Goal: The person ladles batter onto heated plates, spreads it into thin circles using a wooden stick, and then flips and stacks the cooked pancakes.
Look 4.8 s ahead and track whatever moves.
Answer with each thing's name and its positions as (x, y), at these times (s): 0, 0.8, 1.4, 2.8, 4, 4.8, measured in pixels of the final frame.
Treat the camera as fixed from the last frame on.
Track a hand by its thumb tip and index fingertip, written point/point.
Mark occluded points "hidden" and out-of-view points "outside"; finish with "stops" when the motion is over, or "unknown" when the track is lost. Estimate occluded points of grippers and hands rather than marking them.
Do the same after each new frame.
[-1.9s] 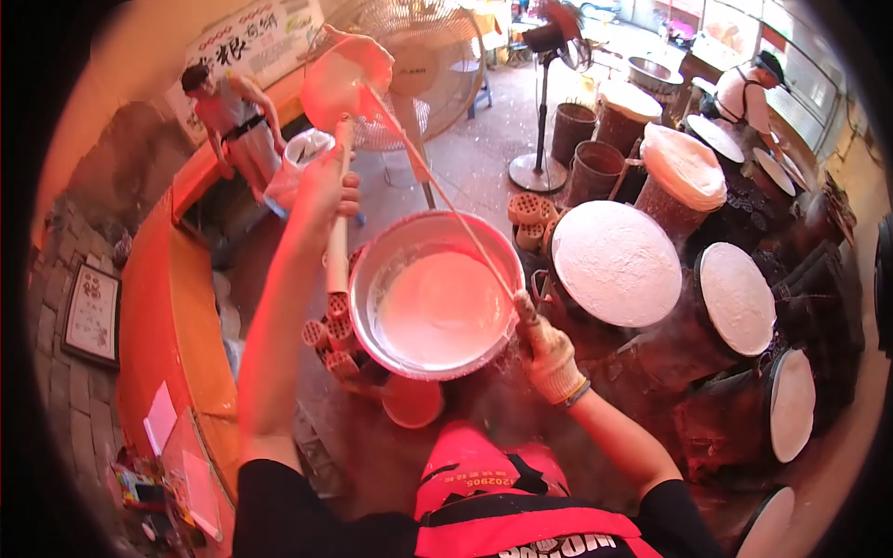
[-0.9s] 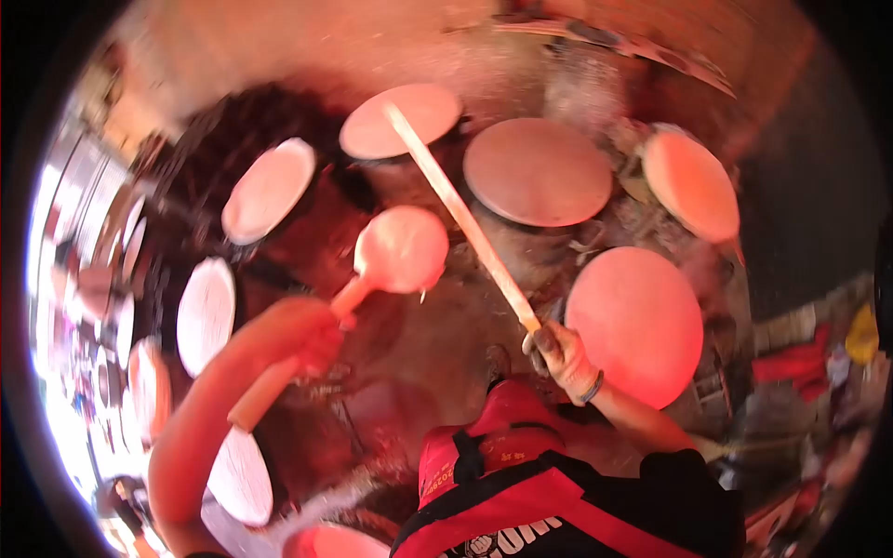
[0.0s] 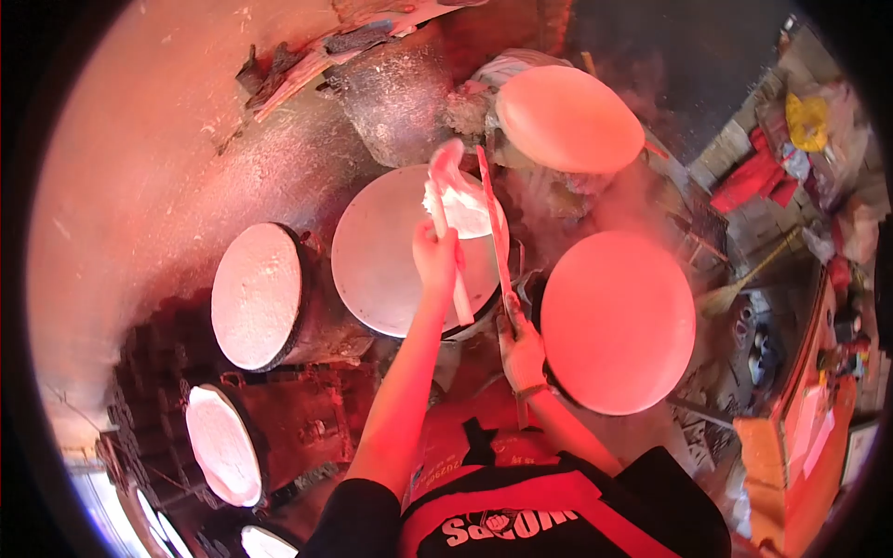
ladle with pale wooden handle: (442, 230) (293, 327) (298, 375) (366, 440) (311, 481) (323, 477)
long flat wooden spreading stick: (500, 265) (438, 264) (424, 265) (427, 241) (333, 329) (393, 368)
left hand: (454, 230)/(446, 225) (303, 341)/(319, 344) (304, 385)/(324, 387) (377, 444)/(393, 436) (320, 490)/(337, 490) (330, 485)/(347, 483)
right hand: (502, 321)/(513, 296) (429, 266)/(446, 246) (419, 278)/(430, 259) (475, 246)/(462, 239) (328, 337)/(331, 327) (401, 382)/(399, 367)

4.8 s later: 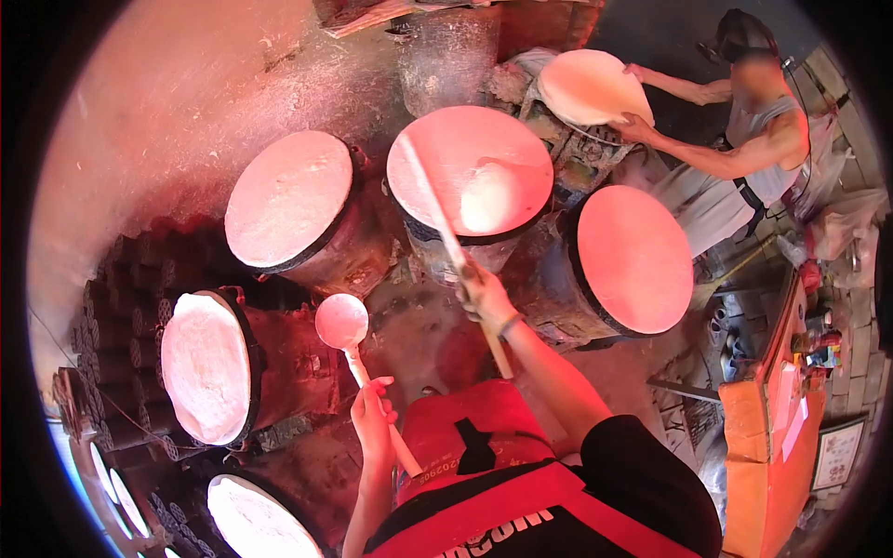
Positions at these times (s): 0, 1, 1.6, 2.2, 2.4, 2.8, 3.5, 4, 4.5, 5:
ladle with pale wooden handle: (360, 372) (466, 296) (456, 297) (457, 230) (471, 230) (450, 263) (429, 297) (439, 306) (414, 336) (300, 493)
long flat wooden spreading stick: (456, 254) (550, 211) (530, 210) (532, 234) (504, 242) (502, 250) (593, 269) (583, 282) (552, 201) (293, 340)
left hand: (368, 383)/(389, 382) (467, 307)/(477, 310) (463, 307)/(470, 312) (467, 234)/(464, 240) (481, 227)/(481, 233) (455, 264)/(458, 270) (428, 298)/(437, 300) (438, 309)/(448, 311) (408, 339)/(423, 334) (305, 488)/(308, 485)
right hand: (467, 265)/(459, 257) (536, 223)/(527, 210) (535, 224)/(530, 217) (540, 262)/(537, 251) (522, 267)/(515, 260) (534, 291)/(529, 275) (622, 332)/(623, 312) (612, 317)/(593, 315) (574, 286)/(574, 264) (362, 354)/(358, 355)

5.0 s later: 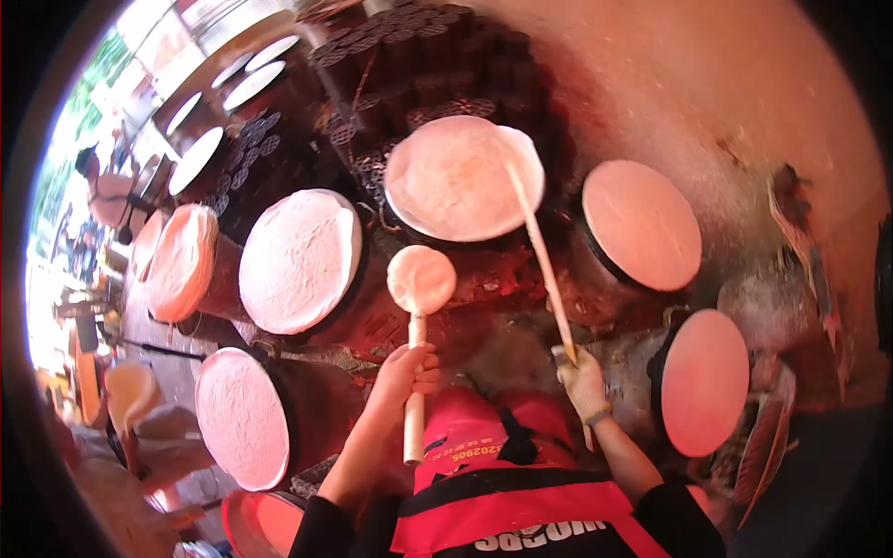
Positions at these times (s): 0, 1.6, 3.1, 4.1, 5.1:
ladle with pale wooden handle: (417, 338) (174, 417) (503, 147) (392, 184) (407, 287)
long flat wooden spreading stick: (551, 286) (181, 201) (553, 178) (476, 176) (495, 169)
thin round pancake: (460, 177) (153, 251) (180, 226) stops
left hand: (427, 344)/(430, 347) (179, 424)/(183, 418) (510, 158)/(499, 153) (399, 190)/(404, 195) (429, 283)/(430, 284)
right hand: (560, 360)/(556, 354) (168, 214)/(172, 214) (570, 213)/(568, 198) (480, 175)/(481, 169) (502, 174)/(497, 169)

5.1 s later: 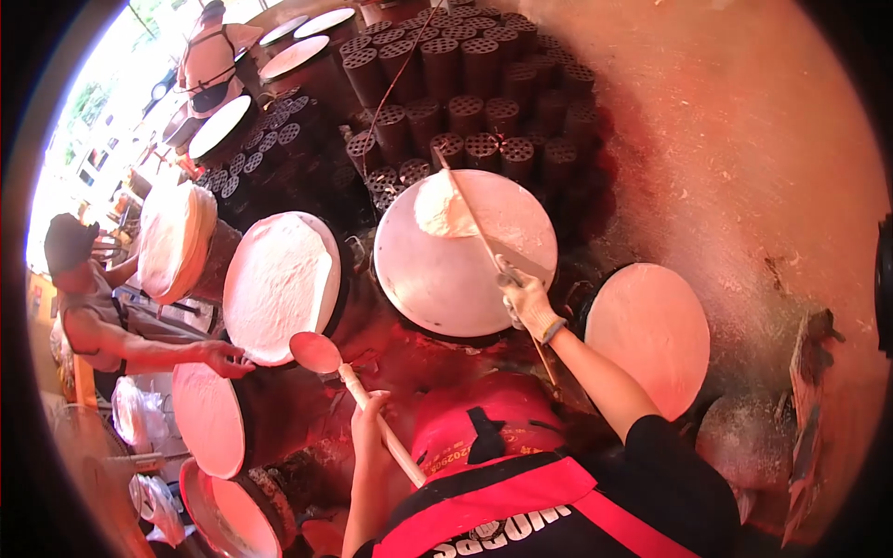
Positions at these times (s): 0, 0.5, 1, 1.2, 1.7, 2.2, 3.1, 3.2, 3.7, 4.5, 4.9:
ladle with pale wooden handle: (357, 391) (374, 421) (387, 450) (380, 437) (336, 399) (270, 458) (314, 450) (321, 449) (386, 438) (384, 411) (386, 419)
long flat wooden spreading stick: (495, 265) (522, 241) (514, 246) (488, 290) (487, 352) (363, 272) (435, 365) (460, 369) (520, 342) (477, 323) (489, 319)
left hand: (380, 394)/(382, 391) (393, 413)/(396, 408) (405, 445)/(409, 442) (399, 435)/(403, 431) (354, 411)/(359, 405) (287, 472)/(291, 461) (335, 469)/(340, 458) (341, 466)/(347, 456) (410, 453)/(412, 451) (397, 432)/(396, 432) (398, 433)/(396, 435)
right hand: (501, 277)/(500, 263) (525, 253)/(520, 248) (506, 255)/(497, 250) (533, 309)/(519, 302) (524, 412)/(520, 392) (359, 275)/(366, 266) (442, 380)/(438, 376) (464, 385)/(461, 379) (531, 362)/(523, 353) (478, 332)/(478, 319) (488, 329)/(494, 313)

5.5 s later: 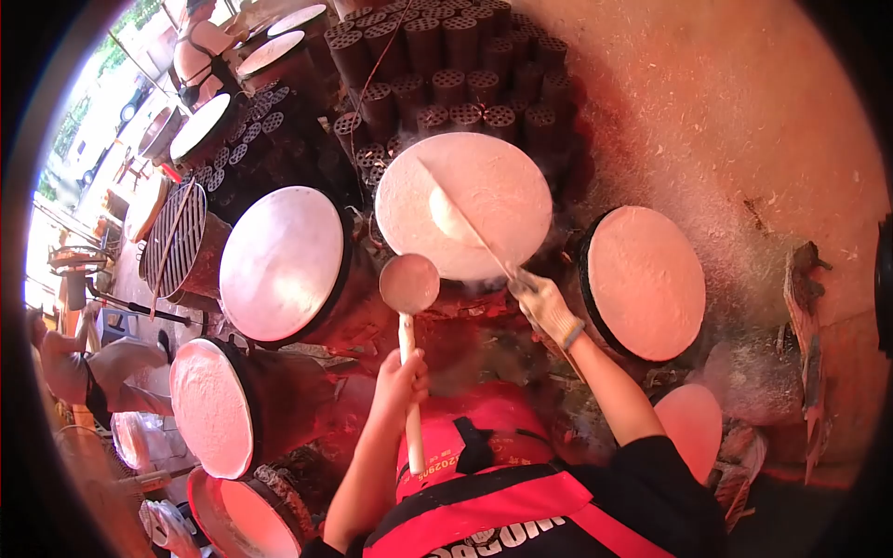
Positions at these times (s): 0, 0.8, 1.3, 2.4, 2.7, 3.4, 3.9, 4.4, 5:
ladle with pale wooden handle: (407, 342) (416, 296) (254, 341) (200, 266) (186, 349) (225, 383) (278, 404) (286, 420) (283, 424)
long flat wooden spreading stick: (502, 265) (512, 271) (447, 323) (310, 281) (283, 269) (266, 274) (283, 261) (282, 262) (267, 243)
left hand: (421, 350)/(417, 356) (414, 294)/(423, 301) (254, 336)/(259, 337) (200, 290)/(198, 287) (196, 355)/(202, 356) (239, 378)/(243, 384) (288, 392)/(292, 388) (291, 406)/(295, 401) (295, 411)/(296, 407)
right hand: (511, 284)/(508, 270) (513, 289)/(511, 280) (508, 376)/(507, 355) (306, 306)/(317, 286) (278, 281)/(292, 266) (269, 281)/(275, 272) (302, 258)/(298, 257) (304, 245)/(300, 249) (300, 230)/(295, 234)

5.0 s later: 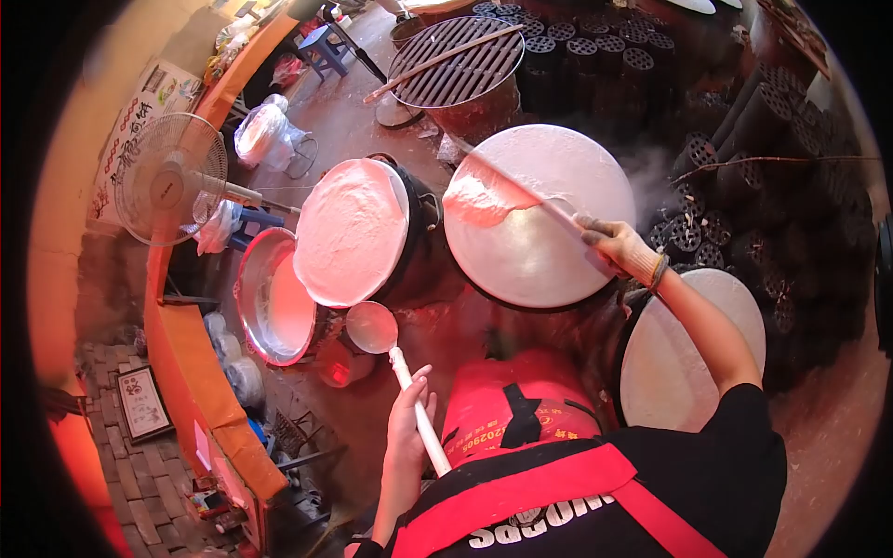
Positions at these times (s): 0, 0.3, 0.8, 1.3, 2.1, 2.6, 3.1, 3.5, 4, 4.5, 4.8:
ladle with pale wooden handle: (400, 371) (397, 349) (347, 324) (297, 354) (337, 356) (370, 357) (414, 363) (396, 352) (392, 345) (396, 337) (446, 275)
long flat wooden spreading stick: (551, 209) (578, 285) (506, 311) (422, 271) (485, 326) (534, 341) (594, 304) (591, 306) (552, 322) (517, 315) (534, 347)
left hand: (421, 378)/(425, 367) (414, 361)/(419, 349) (357, 343)/(367, 334) (311, 365)/(317, 356) (352, 376)/(357, 365) (387, 376)/(394, 365) (432, 385)/(439, 373) (412, 376)/(420, 369) (401, 364)/(402, 361) (403, 351)/(403, 353) (453, 286)/(450, 286)
right hand: (591, 246)/(582, 233) (609, 315)/(603, 297) (489, 384)/(500, 361) (421, 275)/(413, 279) (478, 347)/(489, 333) (534, 360)/(535, 348) (597, 323)/(592, 320) (571, 312)/(585, 298) (533, 327)/(554, 313) (511, 338)/(528, 319) (509, 366)/(534, 350)

